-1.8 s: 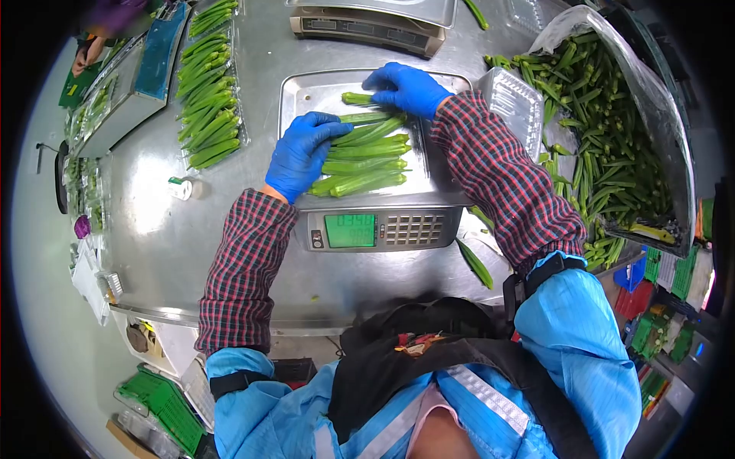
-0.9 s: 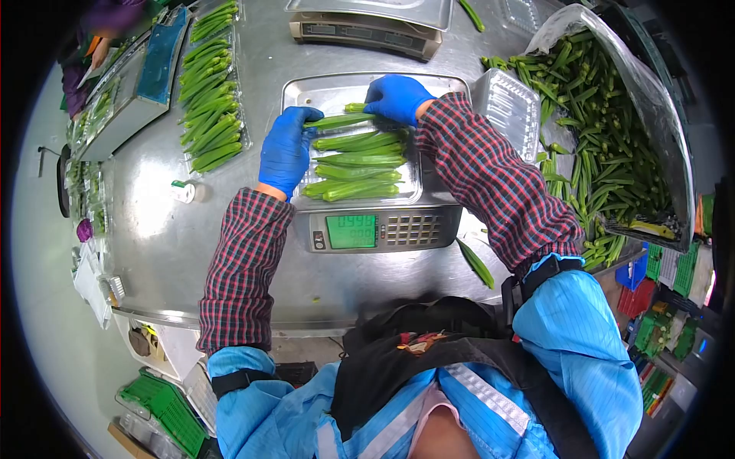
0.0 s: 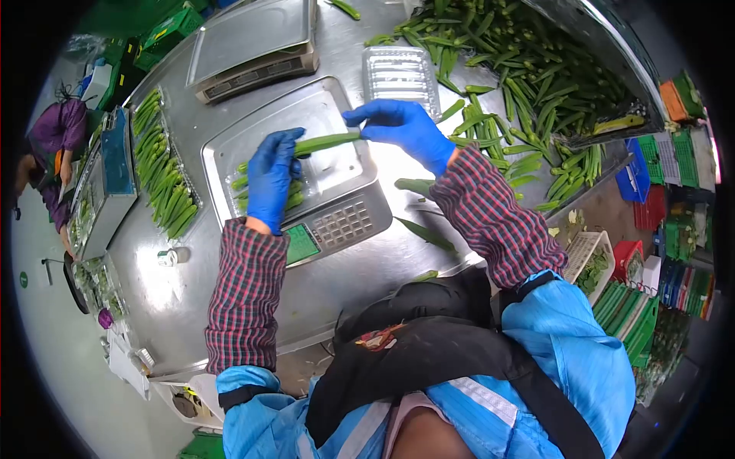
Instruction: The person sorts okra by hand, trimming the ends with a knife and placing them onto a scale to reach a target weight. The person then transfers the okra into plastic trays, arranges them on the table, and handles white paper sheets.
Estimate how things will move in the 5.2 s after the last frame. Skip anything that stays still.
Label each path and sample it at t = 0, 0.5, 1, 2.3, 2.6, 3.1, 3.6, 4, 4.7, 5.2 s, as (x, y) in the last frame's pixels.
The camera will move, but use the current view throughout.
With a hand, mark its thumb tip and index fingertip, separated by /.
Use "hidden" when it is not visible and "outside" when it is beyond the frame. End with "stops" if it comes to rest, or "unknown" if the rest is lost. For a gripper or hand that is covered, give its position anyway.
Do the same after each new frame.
long okra pod: (326, 141) (512, 198) hidden hidden hidden hidden hidden hidden hidden hidden
few okra pods: hidden hidden hidden (579, 172) (558, 176) (502, 183) (392, 187) (244, 178) hidden hidden
left hand: (291, 140)/(303, 136) (485, 167)/(482, 163) (498, 166)/(496, 162) (492, 175)/(492, 170) (521, 179)/(520, 173) (515, 191)/(510, 182) (411, 227)/(403, 203) (306, 278)/(310, 257) (228, 278)/(216, 260) (260, 221)/(224, 184)
right hand: (364, 135)/(350, 113) (516, 195)/(503, 184) (610, 174)/(611, 169) (581, 162)/(573, 158) (568, 161)/(553, 153) (490, 206)/(504, 176) (406, 206)/(388, 180) (267, 182)/(244, 169) (354, 156)/(345, 136) (304, 198)/(287, 163)

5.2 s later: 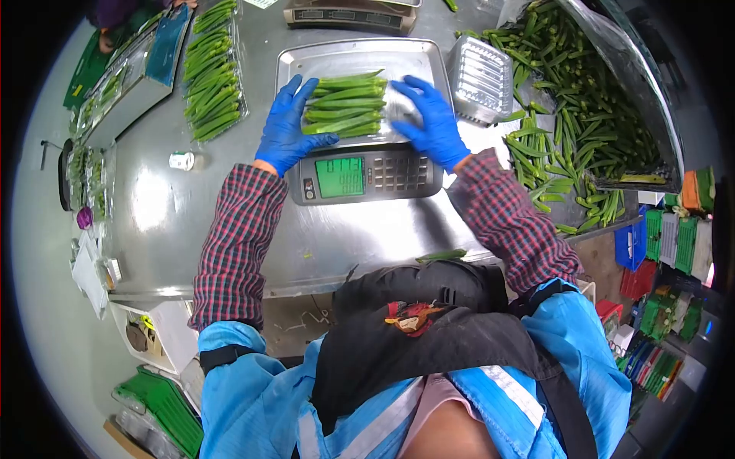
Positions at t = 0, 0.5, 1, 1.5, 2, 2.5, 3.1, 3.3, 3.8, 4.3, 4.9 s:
pointed okra pod: hidden hidden hidden (415, 91) (454, 149) (420, 158) (343, 199) (357, 185) (461, 173) (470, 184) (239, 244)
small okra pod: hidden hidden hidden hidden hidden (575, 169) (456, 98) (383, 73) hidden hidden hidden
left hand: (332, 133)/(315, 81) (343, 119)/(331, 67) (353, 116)/(357, 75) (411, 103)/(417, 99) (459, 154)/(459, 151) (430, 158)/(431, 155) (342, 198)/(350, 189) (360, 189)/(366, 180) (464, 178)/(465, 173) (477, 188)/(475, 183) (245, 249)/(247, 240)
right hand: (393, 125)/(396, 85) (375, 92)/(375, 64) (342, 74)/(344, 72) (434, 125)/(431, 108) (567, 187)/(563, 177) (572, 161)/(570, 155) (348, 82)/(346, 76) (439, 89)/(438, 75) (558, 178)/(558, 168) (587, 214)/(589, 210) (275, 139)/(247, 116)

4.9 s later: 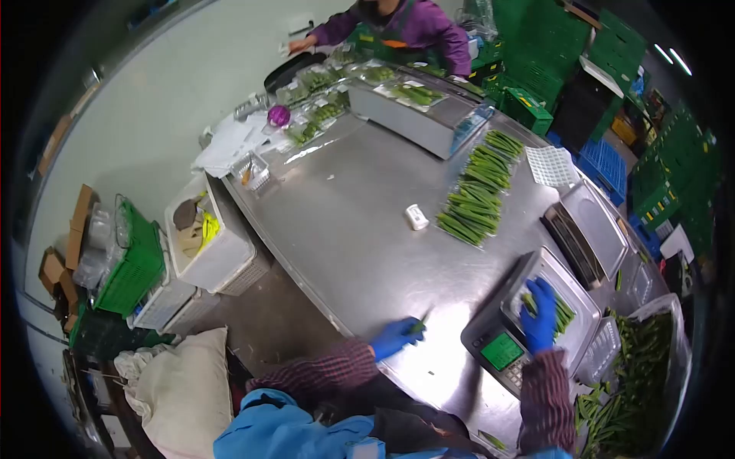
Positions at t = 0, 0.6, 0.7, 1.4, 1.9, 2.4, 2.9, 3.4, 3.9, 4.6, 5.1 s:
pointed okra pod: (419, 325) (323, 266) (323, 264) (330, 268) (329, 274) (324, 269) (325, 263) (289, 316) (206, 304) (186, 228) (194, 209)
white label roll: (416, 217) (409, 216) (408, 214) (442, 104) (443, 95) (430, 88) (430, 88) (430, 88) (430, 88) hidden hidden
left hand: (423, 333)/(424, 328) (323, 270)/(321, 263) (322, 268)/(321, 261) (325, 276)/(325, 265) (325, 282)/(326, 270) (323, 276)/(323, 262) (323, 271)/(322, 263) (297, 323)/(293, 320) (214, 309)/(214, 304) (190, 227)/(193, 229) (198, 208)/(200, 208)
right hand: (524, 307)/(531, 282) (417, 226)/(407, 214) (419, 227)/(407, 212) (463, 111)/(463, 112) (457, 111)/(461, 109) (464, 112)/(478, 113) (381, 242)/(377, 234) (374, 282)/(371, 274) (270, 234)/(270, 230) (222, 165)/(224, 158) (223, 158)/(225, 157)

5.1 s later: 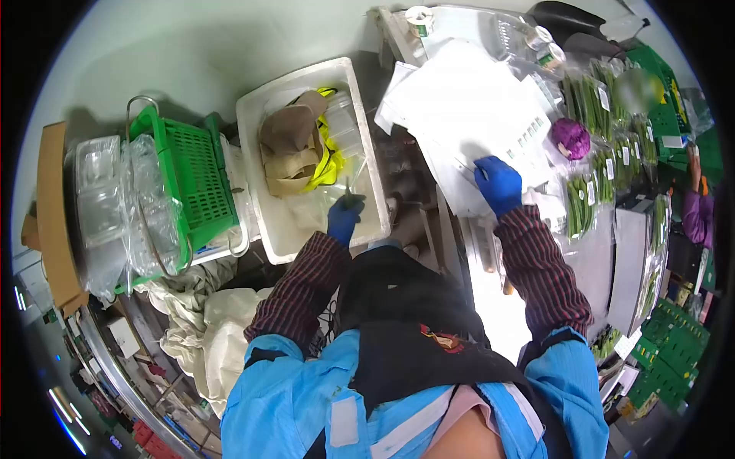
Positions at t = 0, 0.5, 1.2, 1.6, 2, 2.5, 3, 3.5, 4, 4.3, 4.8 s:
pointed okra pod: (348, 195) hidden hidden hidden (303, 93) (414, 15) outside (475, 8) (447, 8) (435, 5) outside
glossy white sheet: (477, 115) (471, 103) (599, 27) (525, 33) (515, 38) (517, 50) (572, 71) (532, 58) (494, 32) (470, 22) (476, 44)
white label roll: (419, 21) (419, 21) (419, 21) (419, 21) (419, 21) (423, 24) (492, 11) hidden hidden hidden hidden
left hand: (361, 204)/(361, 198) (332, 150)/(328, 147) (325, 158)/(321, 150) (332, 154)/(333, 153) (334, 84)/(328, 76) (423, 31)/(419, 1) (494, 13)/outside (491, 18)/(485, 13) (458, 9)/(459, 15) (425, 4)/(431, 7) outside/(432, 3)
right hand: (478, 168)/(479, 163) (502, 167)/(500, 159) (588, 57)/(589, 48) (549, 65)/(565, 59) (541, 56)/(572, 46) (546, 50)/(573, 45) (594, 71)/(588, 66) (564, 56)/(559, 58) (531, 28)/(524, 30) (521, 9)/(542, 21) (518, 28)/(526, 28)

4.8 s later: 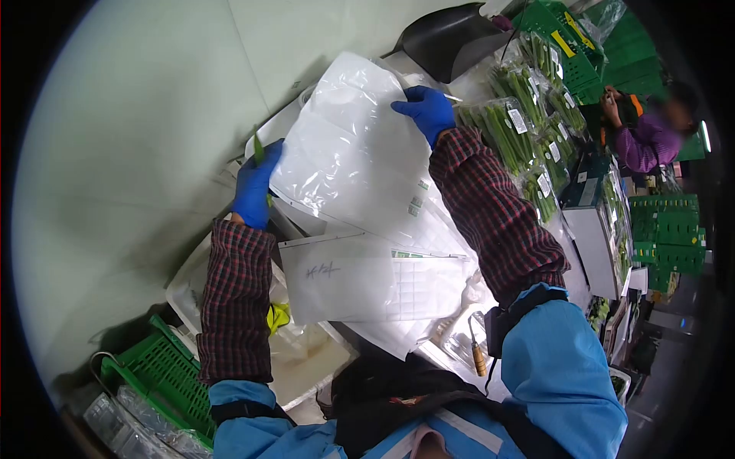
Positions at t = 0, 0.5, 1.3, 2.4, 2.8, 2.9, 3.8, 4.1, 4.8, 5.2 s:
clear plastic tray of okra: hidden hidden (588, 391) (588, 391) (588, 391) (588, 391) (588, 391) (587, 391) (580, 375) (560, 372)
pointed okra pod: (258, 150) (238, 153) (455, 276) (503, 378) (497, 385) stops
glossy white sheet: (354, 149) (356, 118) (374, 139) (374, 139) (374, 139) (374, 139) (374, 139) (374, 139) (374, 139) hidden
left hand: (275, 149)/(281, 142) (261, 162)/(252, 142) (472, 304)/(481, 259) (508, 387)/(519, 379) (533, 424)/(543, 419) (531, 437)/(541, 432) (580, 403)/(588, 395) (585, 393)/(592, 382) (581, 380)/(586, 367) (559, 373)/(566, 363)
right hand: (394, 104)/(403, 91) (430, 76)/(438, 80) (485, 304)/(480, 288) (522, 417)/(521, 410) (514, 445)/(515, 440) (513, 452)/(514, 448) (566, 433)/(567, 429) (587, 404)/(587, 399) (578, 387)/(582, 378) (563, 386)/(565, 374)

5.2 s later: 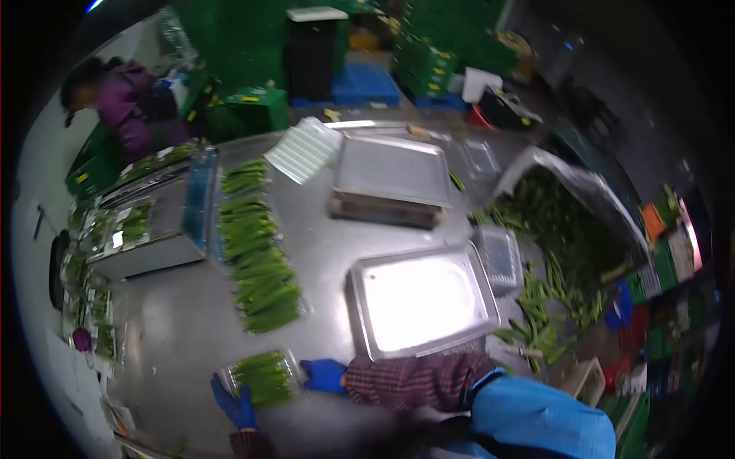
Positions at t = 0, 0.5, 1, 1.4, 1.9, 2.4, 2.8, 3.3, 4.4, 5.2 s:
empty clear plastic tray: hidden (507, 259) (495, 256) (485, 259) (424, 291) (394, 297) stops
handful of okra pods: hidden hidden hidden hidden hidden (572, 277) (551, 292) (538, 294) (548, 259) (496, 289)
handful of okra pods: hidden hidden hidden hidden hidden hidden hidden hidden (571, 262) (490, 260)
left hand: (242, 387)/(217, 374) (390, 337)/(384, 313) (501, 300)/(504, 282) (525, 285)/(540, 273) (520, 317)/(525, 288) (561, 304)/(557, 288) (558, 286)/(551, 279) (541, 282)/(535, 280) (557, 262)/(549, 260) (506, 278)/(491, 268)
right hand: (307, 384)/(302, 362) (511, 277)/(508, 269) (505, 290)/(505, 288) (522, 292)/(524, 287) (558, 281)/(580, 269) (567, 290)/(574, 275) (550, 316)/(554, 286) (565, 305)/(560, 285) (566, 268)/(578, 260) (510, 281)/(488, 257)

